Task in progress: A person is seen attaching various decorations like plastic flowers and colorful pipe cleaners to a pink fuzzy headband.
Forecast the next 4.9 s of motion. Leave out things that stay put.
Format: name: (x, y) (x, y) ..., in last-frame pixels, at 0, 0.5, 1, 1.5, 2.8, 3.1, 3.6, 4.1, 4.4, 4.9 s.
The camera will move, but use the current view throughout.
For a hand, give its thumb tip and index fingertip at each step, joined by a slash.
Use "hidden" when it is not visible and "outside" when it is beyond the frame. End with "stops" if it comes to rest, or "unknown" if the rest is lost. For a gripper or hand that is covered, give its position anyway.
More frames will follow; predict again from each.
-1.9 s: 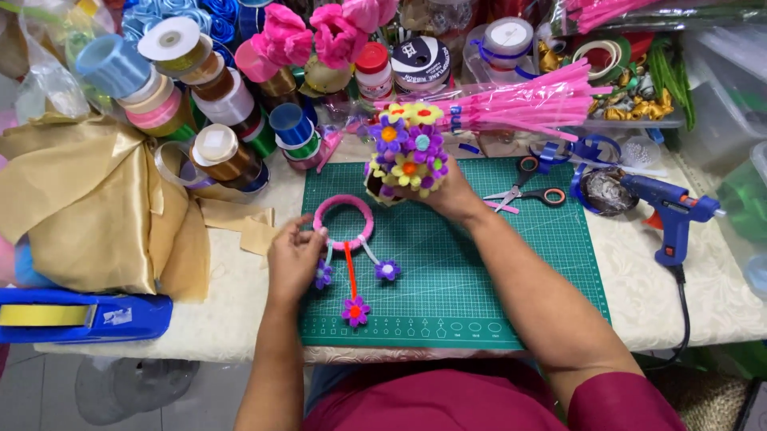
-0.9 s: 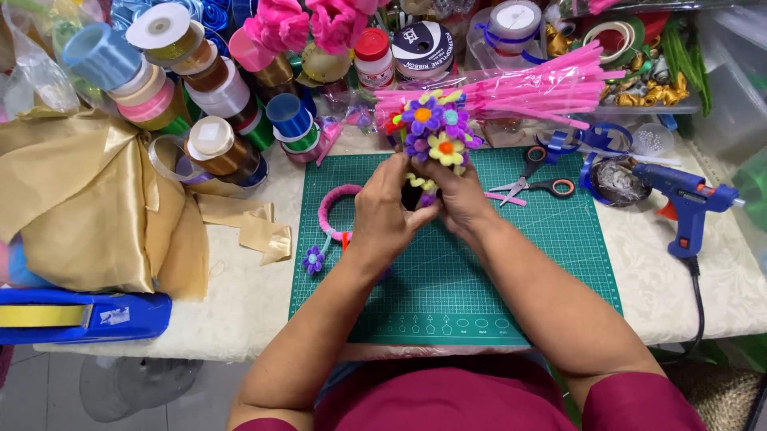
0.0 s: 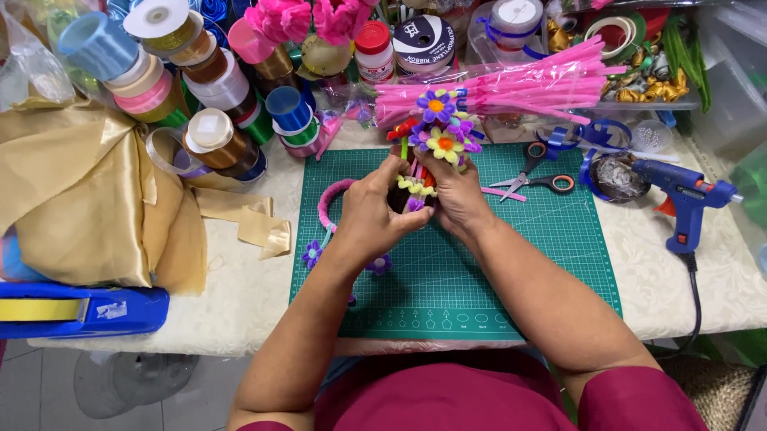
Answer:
pink fuzzy ring: (345, 207) (345, 207) (345, 207) (345, 207) (345, 207) (348, 205) (349, 197) (408, 98) (464, 63) (466, 59)
bunch of pipe-cleaner flowers: (436, 129) (472, 104) (447, 139) (432, 178) stops
small brown pot with yellow trim: (413, 195) (420, 225) (398, 188) (382, 176) (415, 17) (429, 22) stops
purple flower with white stem: (379, 262) (379, 262) (379, 262) (379, 262) (379, 262) (379, 262) (381, 262) (444, 197) (477, 186) (485, 188)
magenta flower with orange stem: (351, 299) (351, 299) (351, 299) (351, 299) (351, 299) (351, 299) (338, 292) (379, 237) (411, 204) (401, 208)
purple flower with pale blue stem: (312, 254) (312, 254) (312, 254) (312, 254) (312, 254) (312, 254) (314, 251) (331, 212) (378, 179) (376, 187)
left hand: (430, 213)/(412, 178) (436, 242)/(425, 213) (417, 215)/(377, 152) (386, 177)/(355, 142) (354, 195)/(336, 148) (323, 200)/(308, 196) (328, 190)/(315, 196) (380, 104)/(355, 100) (414, 132)/(417, 98) (409, 132)/(395, 71)
right hand: (406, 144)/(420, 137) (459, 107)/(448, 108) (436, 163)/(438, 155) (427, 171)/(423, 119) (433, 36)/(425, 10) (457, 138)/(447, 132) (463, 143)/(455, 140) (449, 95)/(435, 71) (505, 57)/(496, 47) (514, 49)/(508, 29)

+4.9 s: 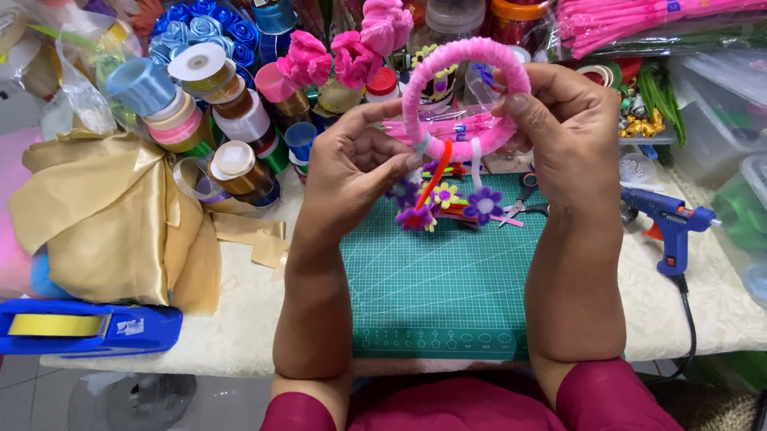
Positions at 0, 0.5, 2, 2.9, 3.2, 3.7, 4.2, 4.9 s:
pink fuzzy ring: (466, 99) (460, 110) (457, 62) (481, 44) (478, 47) (467, 48) stops
purple flower with white stem: (484, 205) (489, 209) (488, 166) (505, 160) (501, 162) (486, 169) stops
magenta flower with orange stem: (415, 218) (427, 231) (430, 181) (443, 185) (436, 186) (427, 182) (428, 183) (430, 176)
purple flower with pale blue stem: (401, 192) (401, 197) (416, 167) (431, 148) (421, 152) (392, 145) (393, 147) (397, 156)
left hand: (417, 159)/(405, 108) (423, 162)/(419, 111) (428, 123)/(417, 86) (451, 145)/(424, 93) (424, 117)/(416, 106) (422, 117)/(411, 107) (424, 117)/(422, 117) (420, 119)/(421, 107)
right hand: (504, 92)/(499, 76) (502, 99)/(492, 83) (464, 107)/(464, 97) (487, 92)/(486, 86) (484, 95)/(483, 87) (472, 98)/(474, 90) stops

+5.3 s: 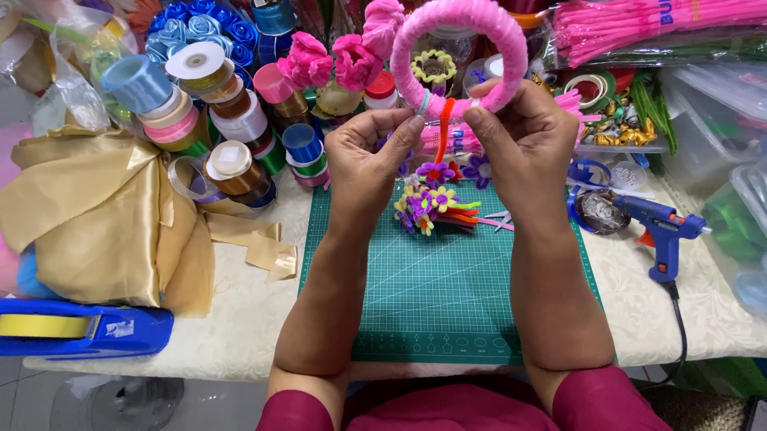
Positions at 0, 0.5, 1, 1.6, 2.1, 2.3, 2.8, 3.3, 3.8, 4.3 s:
pink fuzzy ring: (459, 57) (446, 63) (449, 64) (462, 65) (465, 69) (465, 72) (459, 76) (452, 82) (358, 62) (336, 53)
purple flower with white stem: (482, 170) (473, 170) (477, 171) (491, 181) (501, 184) (502, 184) (496, 186) (493, 184) (449, 141) (431, 130)
magenta flower with orange stem: (435, 174) (438, 167) (436, 172) (432, 197) (436, 205) (435, 210) (430, 210) (436, 210) (402, 185) (386, 185)
purple flower with pale blue stem: (398, 160) hidden hidden (413, 181) (416, 179) (415, 181) (412, 183) (408, 186) (359, 168) (343, 161)
left hand: (419, 121)/(419, 115) (417, 119)/(411, 109) (416, 122)/(415, 118) (420, 127)/(422, 133) (425, 136)/(424, 143) (427, 138)/(423, 121) (428, 139)/(427, 110) (419, 130)/(426, 100) (344, 108)/(351, 89) (317, 96)/(327, 78)
right hand: (467, 105)/(472, 96) (457, 104)/(467, 98) (461, 108)/(466, 99) (468, 114)/(472, 109) (472, 120)/(474, 115) (473, 122)/(472, 118) (469, 123)/(468, 119) (463, 123)/(464, 116) (431, 206)/(423, 189) (429, 177)/(423, 171)

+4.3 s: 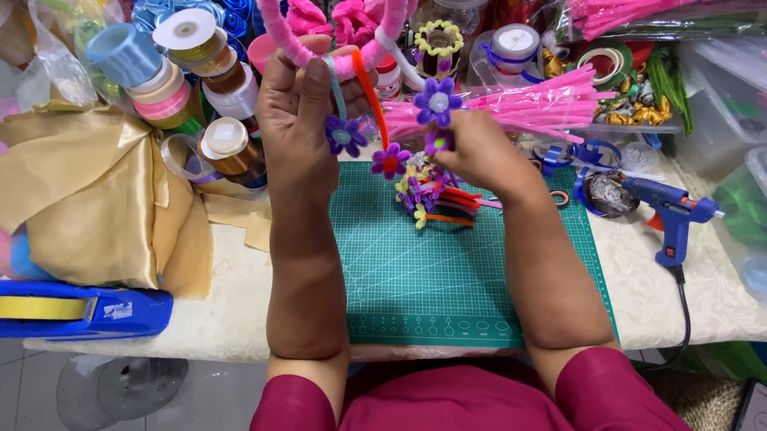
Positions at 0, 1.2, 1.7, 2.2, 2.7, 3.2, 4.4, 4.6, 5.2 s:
pink fuzzy ring: (336, 14) outside outside outside outside (373, 5) (352, 10) (351, 13) (358, 25)
purple flower with white stem: (439, 102) (432, 85) (449, 91) (459, 94) (462, 88) (476, 103) (467, 99) (467, 96) (471, 108)
magenta flower with orange stem: (389, 162) (399, 160) (402, 168) (405, 170) (400, 171) (404, 183) (420, 180) (426, 178) (421, 186)
purple flower with pale blue stem: (344, 135) (344, 131) (358, 133) (365, 135) (371, 135) (381, 141) (373, 146) (373, 147) (379, 155)
purple flower with lime green stem: (439, 142) (427, 121) (426, 144) (435, 149) (431, 158) (441, 174) (449, 166) (456, 157) (448, 169)
left hand: (315, 63)/(326, 43) (308, 62)/(314, 37) (324, 62)/(330, 34) (339, 66)/(346, 42) (342, 66)/(348, 44) (358, 72)/(363, 48) (344, 75)/(326, 22) (342, 75)/(329, 25) (385, 97)/(349, 64)
right hand: (433, 155)/(426, 149) (433, 114)/(449, 119) (417, 116)/(432, 119) (422, 114)/(436, 116) (409, 128)/(421, 122) (413, 143)/(416, 127) (423, 138)/(416, 123) (428, 126)/(418, 107) (419, 135)/(417, 126)

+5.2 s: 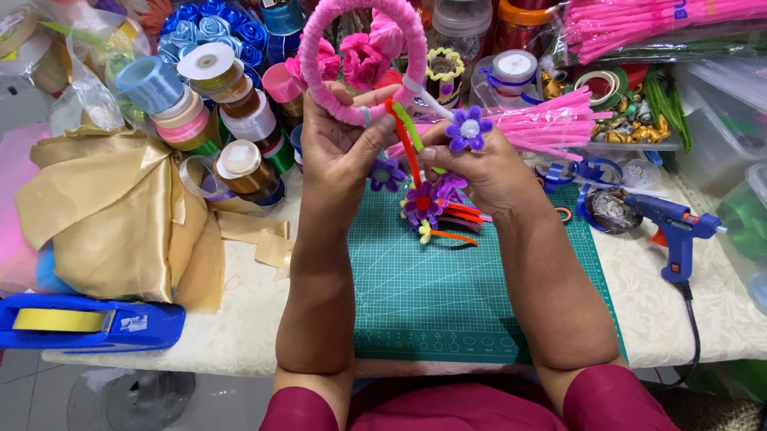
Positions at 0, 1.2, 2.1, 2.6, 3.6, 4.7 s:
pink fuzzy ring: (363, 57) (301, 57) (319, 60) (322, 62) (338, 61) (334, 59)
purple flower with white stem: (469, 129) (419, 114) (433, 123) (433, 128) (444, 133) (445, 131)
magenta flower with orange stem: (423, 202) (390, 190) (400, 194) (393, 198) (398, 195) (399, 194)
purple flower with pale blue stem: (383, 174) (348, 166) (357, 171) (360, 172) stops
purple flower with lime green stem: (449, 186) (413, 164) (415, 168) (409, 171) (420, 172) (420, 172)
left hand: (388, 121)/(355, 92) (352, 108)/(295, 69) (363, 119)/(314, 93) (361, 114)/(317, 92) (371, 113)/(333, 95) (370, 113)/(329, 92)
right hand: (422, 154)/(420, 146) (412, 162)/(409, 150) (415, 168)/(411, 151) (410, 171)/(406, 156) outside unknown

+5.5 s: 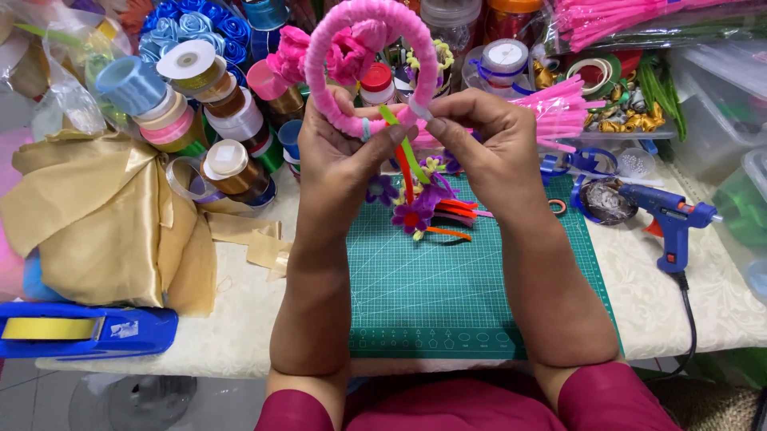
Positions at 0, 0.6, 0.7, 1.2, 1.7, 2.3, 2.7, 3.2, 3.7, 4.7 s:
pink fuzzy ring: (372, 68) (385, 75) (402, 85) (437, 89) (363, 63) (363, 60) (415, 95) (379, 60) (391, 91) (411, 147)
purple flower with white stem: (429, 122) (434, 120) (435, 119) (421, 73) (454, 240) stops
magenta flower with orange stem: (411, 217) (397, 187) (400, 163) (411, 179) (422, 196) (430, 184) (448, 183) (444, 185) (441, 221) (441, 221)
purple flower with pale blue stem: (380, 189) hidden hidden hidden (388, 174) (394, 165) (395, 164) (397, 162) (399, 160) (404, 183)
purple flower with lime green stem: (436, 189) (419, 174) (409, 162) (420, 172) (431, 181) (468, 231) stops
left hand: (400, 129)/(355, 111) (403, 120)/(360, 110) (402, 122)/(365, 102) (422, 128)/(395, 107) (398, 117)/(350, 103) (380, 108)/(358, 102) (400, 118)/(379, 111) (386, 104)/(378, 97) (383, 101)/(383, 87) (391, 109)/(380, 95)
right hand: (427, 121)/(426, 112) (437, 124)/(435, 125) (438, 122)/(434, 125) (439, 101)/(440, 102) (417, 146)/(412, 137) (405, 143)/(407, 135) (415, 122)/(413, 130) (416, 139)/(414, 148) (402, 142)/(396, 136) (403, 151)/(401, 153)

